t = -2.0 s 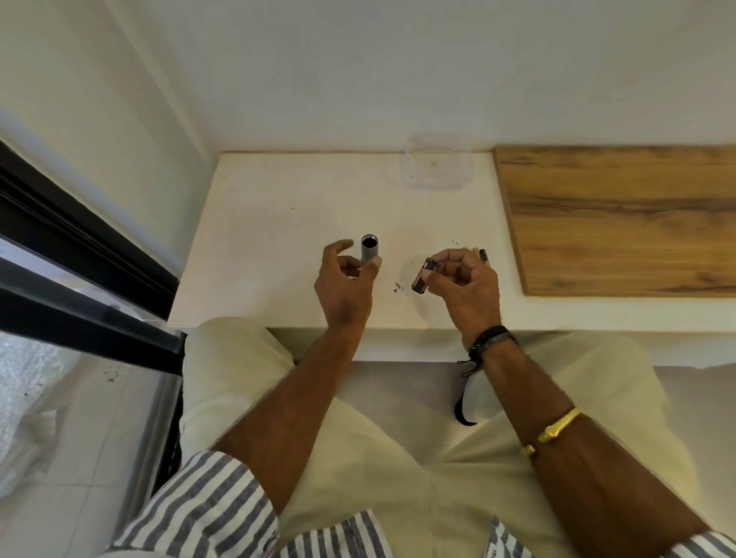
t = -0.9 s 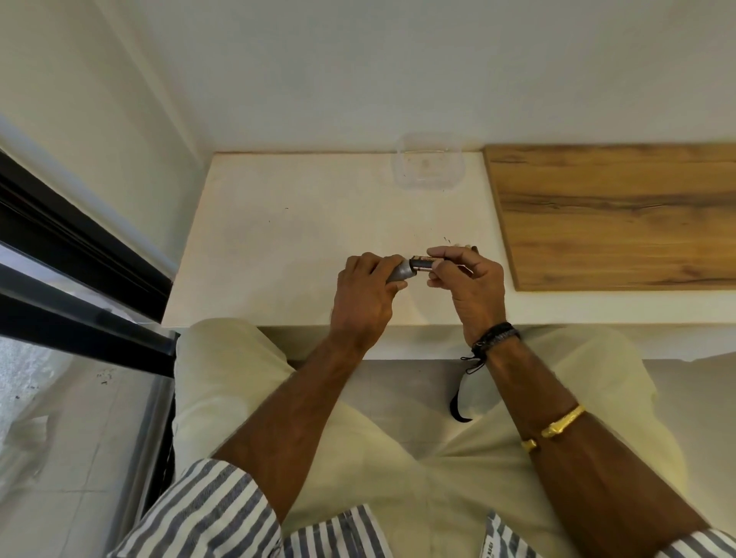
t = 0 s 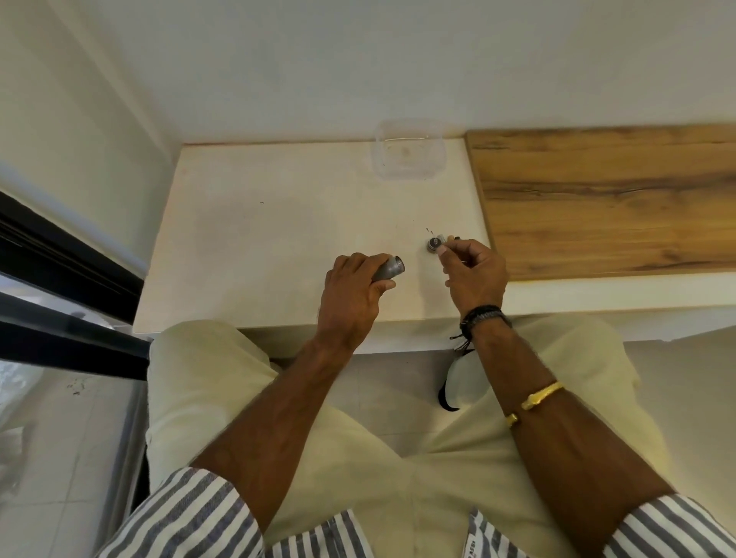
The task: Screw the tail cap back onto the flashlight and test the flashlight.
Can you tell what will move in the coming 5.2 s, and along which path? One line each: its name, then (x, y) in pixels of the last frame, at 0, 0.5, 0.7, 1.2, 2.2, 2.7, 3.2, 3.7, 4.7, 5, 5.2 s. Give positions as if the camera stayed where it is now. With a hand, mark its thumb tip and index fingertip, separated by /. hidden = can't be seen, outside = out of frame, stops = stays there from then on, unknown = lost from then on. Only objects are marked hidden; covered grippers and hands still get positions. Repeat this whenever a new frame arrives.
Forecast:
flashlight tail cap: (435, 245) (437, 244) (434, 245) (419, 244) (397, 272) stops
right hand: (441, 247)/(444, 245) (433, 247)/(439, 235) (431, 250)/(436, 240) (419, 250)/(421, 236) (397, 276)/(397, 257) (406, 247)/(403, 278) (402, 256)/(411, 282) (396, 270)/(399, 268) (393, 264)/(402, 264) (397, 270)/(401, 270) (399, 260)/(413, 284)

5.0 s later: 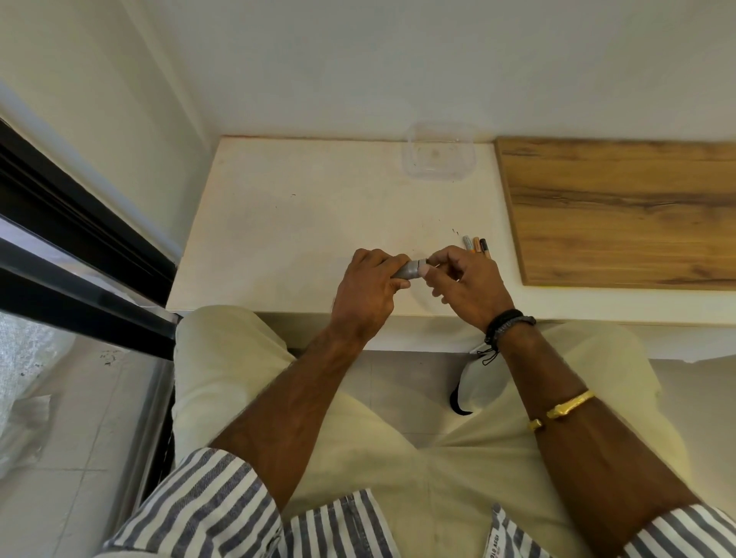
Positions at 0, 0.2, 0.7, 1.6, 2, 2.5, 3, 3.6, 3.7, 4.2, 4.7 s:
silver flashlight: (405, 272) (408, 274) (405, 272) (409, 273) (408, 272) (407, 274) (415, 265) (450, 273) stops
flashlight tail cap: (424, 268) (427, 271) (424, 269) (426, 270) (426, 267) (425, 268) (440, 251) (483, 264) (485, 263) (489, 261) (491, 265)
left hand: (401, 276)/(403, 259) (406, 277)/(407, 261) (402, 277)/(404, 261) (406, 277)/(409, 262) (402, 277)/(405, 259) (403, 279)/(403, 267) (408, 263)/(397, 242) (328, 232)/(375, 239) (323, 233)/(372, 239) stops
right hand: (423, 265)/(427, 266) (427, 256)/(438, 281) (421, 267)/(427, 268) (425, 261)/(433, 276) (419, 275)/(422, 259) (420, 269)/(426, 263) (431, 252)/(428, 250) (481, 259)/(466, 252) (482, 259)/(469, 252) (485, 258)/(475, 250) (484, 260)/(477, 253)

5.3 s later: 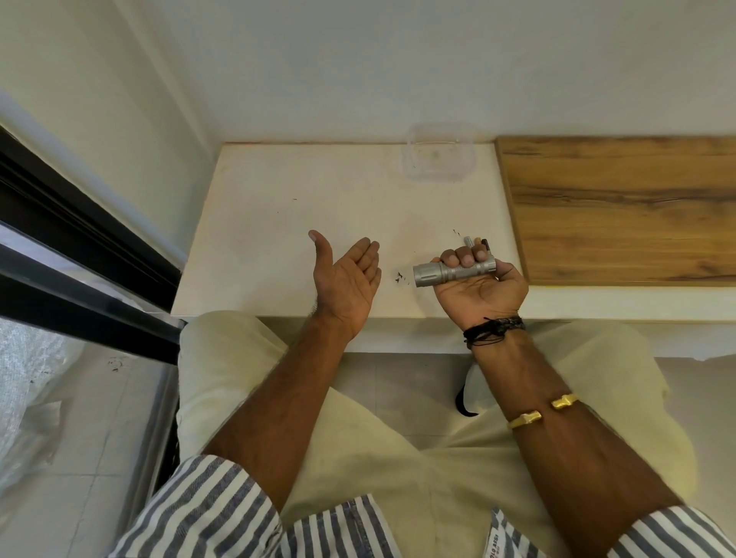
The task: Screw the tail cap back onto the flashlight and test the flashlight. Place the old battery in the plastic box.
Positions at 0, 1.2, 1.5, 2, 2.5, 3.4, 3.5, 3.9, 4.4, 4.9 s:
silver flashlight: (454, 272) (452, 271) (452, 269) (462, 233) (468, 240) (466, 261) (465, 261) (428, 253) (378, 196) (359, 139)
flashlight tail cap: (491, 266) (487, 263) (485, 258) (472, 238) (493, 232) (503, 251) (501, 249) (448, 233) (384, 181) (360, 122)
left hand: (322, 235)/(372, 242) (327, 233)/(374, 243) (326, 231)/(374, 242) (307, 234)/(347, 239) (305, 236)/(345, 237) (323, 238)/(374, 247) (331, 236)/(373, 246) (412, 269)/(406, 250) (378, 216)/(374, 200) (356, 152)/(361, 144)
right hand: (484, 262)/(477, 254) (482, 258)/(473, 253) (487, 248)/(471, 247) (445, 234)/(455, 221) (459, 231)/(471, 222) (499, 247)/(487, 244) (496, 244)/(482, 242) (432, 231)/(423, 224) (379, 203)/(383, 183) (359, 141)/(363, 122)

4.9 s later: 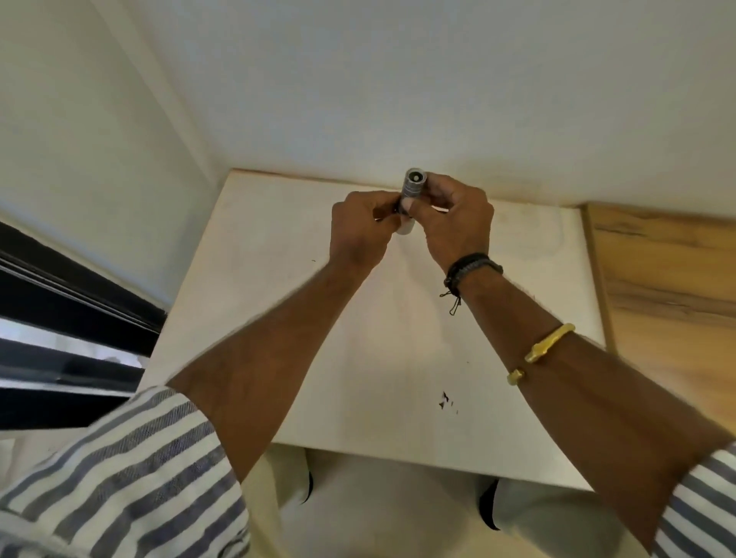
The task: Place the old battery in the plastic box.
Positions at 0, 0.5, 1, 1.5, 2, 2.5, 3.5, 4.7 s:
silver flashlight: (411, 199) (406, 175) stops
flashlight tail cap: (415, 178) (409, 157) (408, 147) stops
gray and orange battery: (555, 376) (555, 376) (555, 376) (555, 376) (555, 376) (538, 376) (519, 292) (495, 227)
copper-colored battery: (561, 372) (561, 372) (561, 372) (561, 372) (561, 372) (552, 364) (539, 280) (503, 218)
black and copper battery: (574, 379) (574, 379) (574, 379) (574, 379) (574, 379) (565, 366) (552, 285) (512, 205)
left hand: (402, 215)/(411, 204) (398, 188)/(405, 175) (401, 182)/(400, 166) (445, 254)/(442, 245) (541, 368)/(555, 352) (524, 365)/(533, 359) (517, 289)/(512, 286) (477, 207)/(477, 196)
right hand: (409, 202)/(417, 176) (402, 181)/(409, 158) (404, 177)/(416, 153) (494, 249)/(495, 235) (581, 362)/(586, 353) (548, 366)/(564, 362) (548, 285)/(544, 280) (547, 206)/(538, 198)

